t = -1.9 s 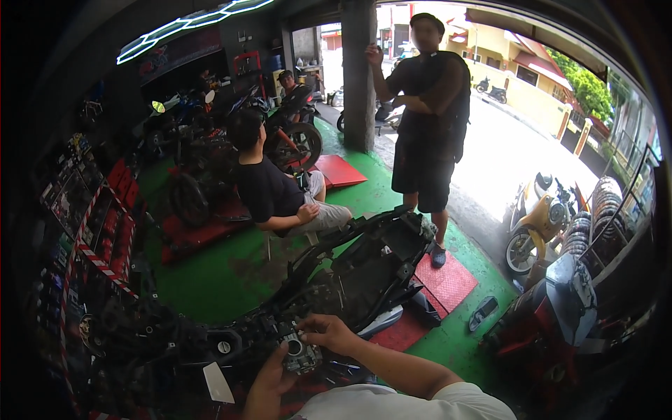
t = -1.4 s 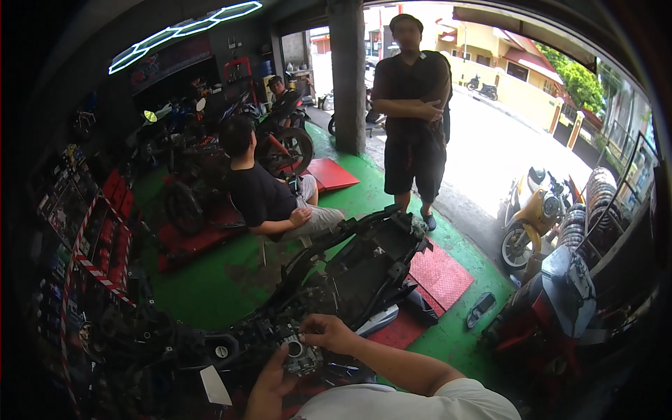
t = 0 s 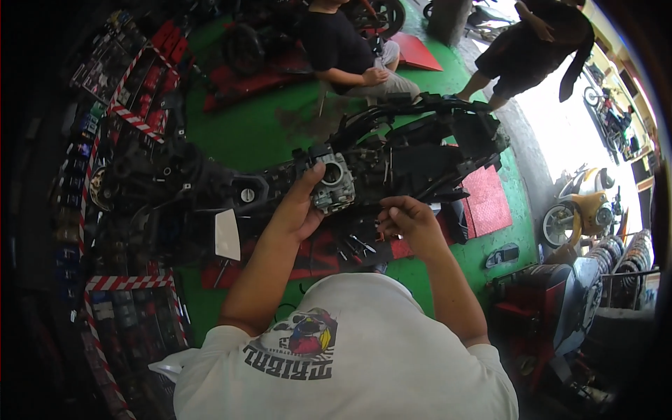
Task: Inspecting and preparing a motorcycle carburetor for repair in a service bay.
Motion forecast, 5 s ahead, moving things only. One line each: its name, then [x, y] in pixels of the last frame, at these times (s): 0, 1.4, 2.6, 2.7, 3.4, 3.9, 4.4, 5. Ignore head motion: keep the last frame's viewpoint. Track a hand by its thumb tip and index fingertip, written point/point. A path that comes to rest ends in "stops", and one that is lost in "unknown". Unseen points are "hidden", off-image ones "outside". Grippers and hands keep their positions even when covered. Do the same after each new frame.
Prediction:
silver metal carburetor: [333, 184] [337, 163] [338, 168] [338, 170] [340, 177] [341, 176] [327, 190] [333, 188]
left hand: [312, 163]/[335, 164] [344, 167]/[324, 145] [333, 166]/[335, 157] [332, 168]/[336, 160] [334, 173]/[342, 167] [332, 174]/[346, 173] [321, 185]/[327, 179] [326, 185]/[332, 178]
right hand: [388, 212]/[381, 207] [352, 203]/[347, 193] [342, 199]/[346, 186] [340, 202]/[345, 190] [343, 206]/[348, 193] [340, 210]/[346, 198] [330, 215]/[334, 205] [334, 214]/[338, 204]

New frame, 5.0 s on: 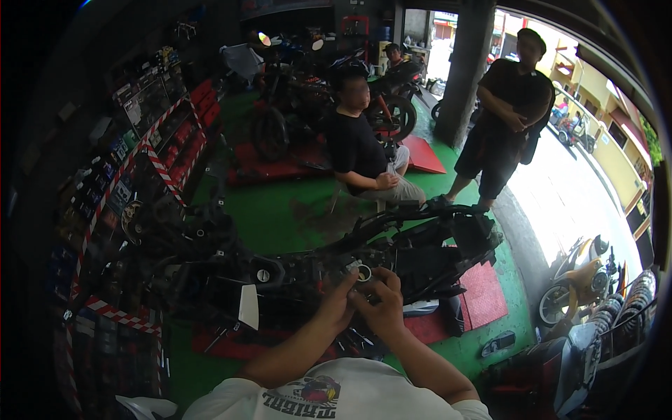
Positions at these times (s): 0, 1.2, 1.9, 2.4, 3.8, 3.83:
silver metal carburetor: [357, 275] [360, 296] [359, 301] [360, 298] [370, 282] [371, 282]
left hand: [353, 272]/[357, 267] [346, 279]/[364, 281] [350, 279]/[369, 283] [350, 278]/[367, 281] [364, 264]/[380, 269] [365, 264]/[382, 268]
right hand: [355, 296]/[360, 288] [372, 278]/[367, 270] [368, 282]/[366, 273] [368, 282]/[366, 269] [388, 268]/[383, 256] [389, 267]/[384, 256]

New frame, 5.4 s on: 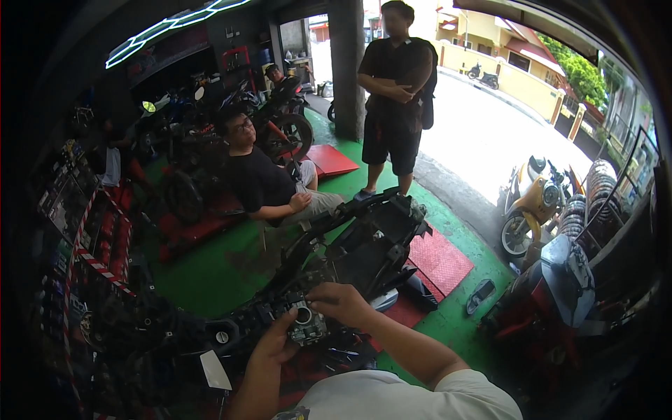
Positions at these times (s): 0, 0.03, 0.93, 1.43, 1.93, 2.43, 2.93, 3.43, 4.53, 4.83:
silver metal carburetor: [307, 323] [307, 323] [310, 329] [318, 332] [322, 330] [310, 337] [293, 353] [286, 338] [257, 323] [276, 330]
left hand: [290, 307]/[308, 307] [291, 308]/[309, 307] [298, 316]/[313, 315] [304, 317]/[318, 317] [310, 320]/[322, 320] [300, 326]/[309, 324] [281, 341]/[294, 341] [271, 325]/[287, 324] [243, 314]/[253, 311] [262, 319]/[269, 314]
right hand: [314, 307]/[310, 297] [314, 307]/[310, 297] [318, 313]/[313, 303] [323, 313]/[320, 306] [327, 314]/[322, 308] [316, 321]/[311, 315] [300, 338]/[297, 332] [345, 286]/[350, 282] [520, 225]/[506, 183] [344, 268]/[334, 259]

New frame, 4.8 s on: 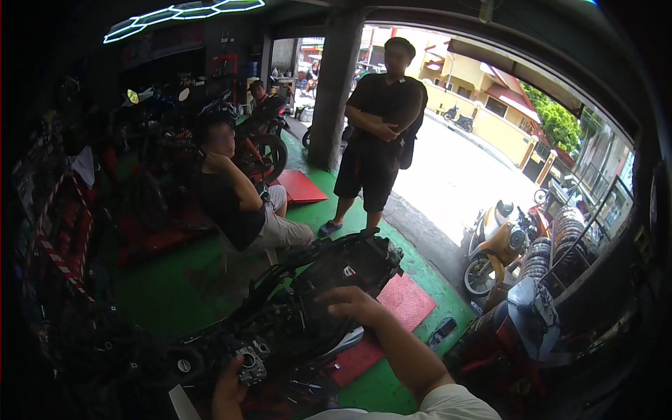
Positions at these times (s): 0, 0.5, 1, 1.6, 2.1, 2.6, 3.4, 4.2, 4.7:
silver metal carburetor: [250, 366] [269, 385] [262, 392] [233, 340] [261, 331] [279, 350] [281, 361] [285, 358] [288, 357]
left hand: [236, 355]/[242, 349] [253, 372]/[271, 372] [245, 378]/[263, 376] [220, 325]/[233, 326] [244, 313]/[256, 315] [267, 337]/[280, 337] [268, 348]/[281, 348] [273, 344]/[285, 343] [274, 342]/[287, 341]
right hand: [332, 312]/[319, 301] [269, 363]/[262, 357] [268, 376]/[262, 368] [335, 279]/[338, 274] [301, 296]/[295, 286] [285, 337]/[279, 327] [285, 347]/[282, 338] [291, 342]/[288, 334] [293, 341]/[291, 334]

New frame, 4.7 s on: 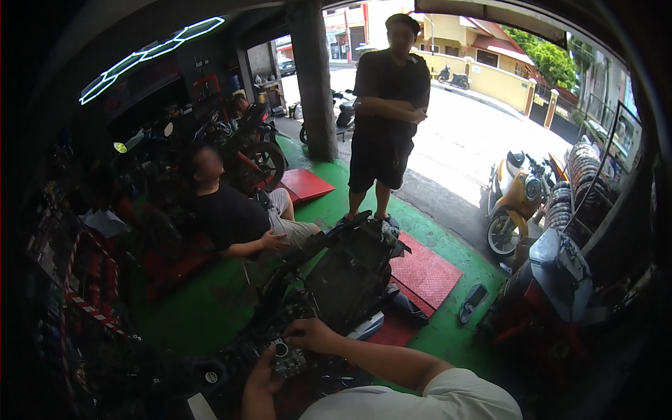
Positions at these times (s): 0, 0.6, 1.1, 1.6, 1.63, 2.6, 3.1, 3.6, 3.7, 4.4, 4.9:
silver metal carburetor: [287, 358] [286, 358] [283, 361] [285, 362] [285, 361] [283, 365] [266, 383] [274, 378] [279, 375] [299, 357] [299, 356]
left hand: [270, 346]/[286, 343] [268, 346]/[284, 344] [267, 348]/[283, 346] [267, 349]/[283, 347] [267, 349]/[283, 347] [266, 354]/[282, 352] [251, 373]/[267, 369] [260, 369]/[274, 365] [264, 366]/[279, 363] [284, 346]/[300, 343] [283, 343]/[299, 341]
right hand: [288, 343]/[287, 336] [288, 342]/[286, 336] [285, 344]/[283, 337] [286, 345]/[283, 339] [286, 345]/[283, 338] [284, 350]/[281, 343] [267, 368]/[264, 362] [274, 364]/[271, 357] [278, 360]/[275, 354] [301, 340]/[296, 335] [302, 339]/[297, 333]

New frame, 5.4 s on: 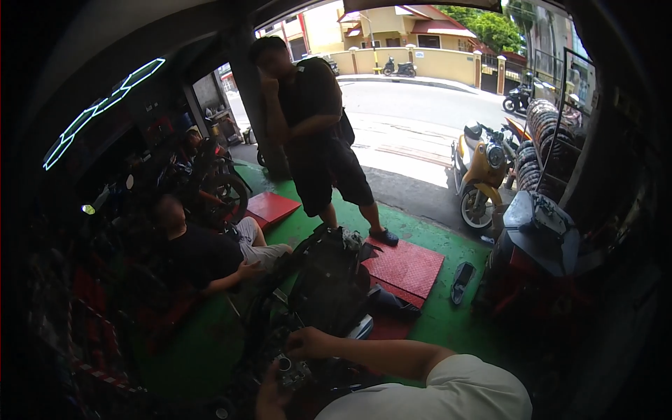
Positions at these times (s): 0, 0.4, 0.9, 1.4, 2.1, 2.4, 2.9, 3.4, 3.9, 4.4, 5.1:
silver metal carburetor: [292, 372] [291, 374] [288, 381] [289, 375] [295, 371] [295, 371] [293, 371] [290, 368] [259, 330] [243, 333] [256, 331]
left hand: [273, 360]/[290, 357] [273, 362]/[289, 360] [269, 368]/[287, 366] [270, 363]/[289, 360] [277, 360]/[291, 358] [278, 360]/[293, 357] [274, 358]/[291, 356] [269, 356]/[288, 354] [237, 324]/[256, 319] [235, 325]/[243, 320] [253, 327]/[248, 328]
right hand: [291, 355]/[287, 350] [290, 358]/[288, 353] [286, 364]/[284, 359] [289, 359]/[285, 354] [293, 354]/[290, 349] [293, 354]/[291, 349] [293, 354]/[290, 349] [290, 350]/[285, 343] [290, 333]/[284, 321] [260, 340]/[254, 332] [267, 340]/[265, 333]

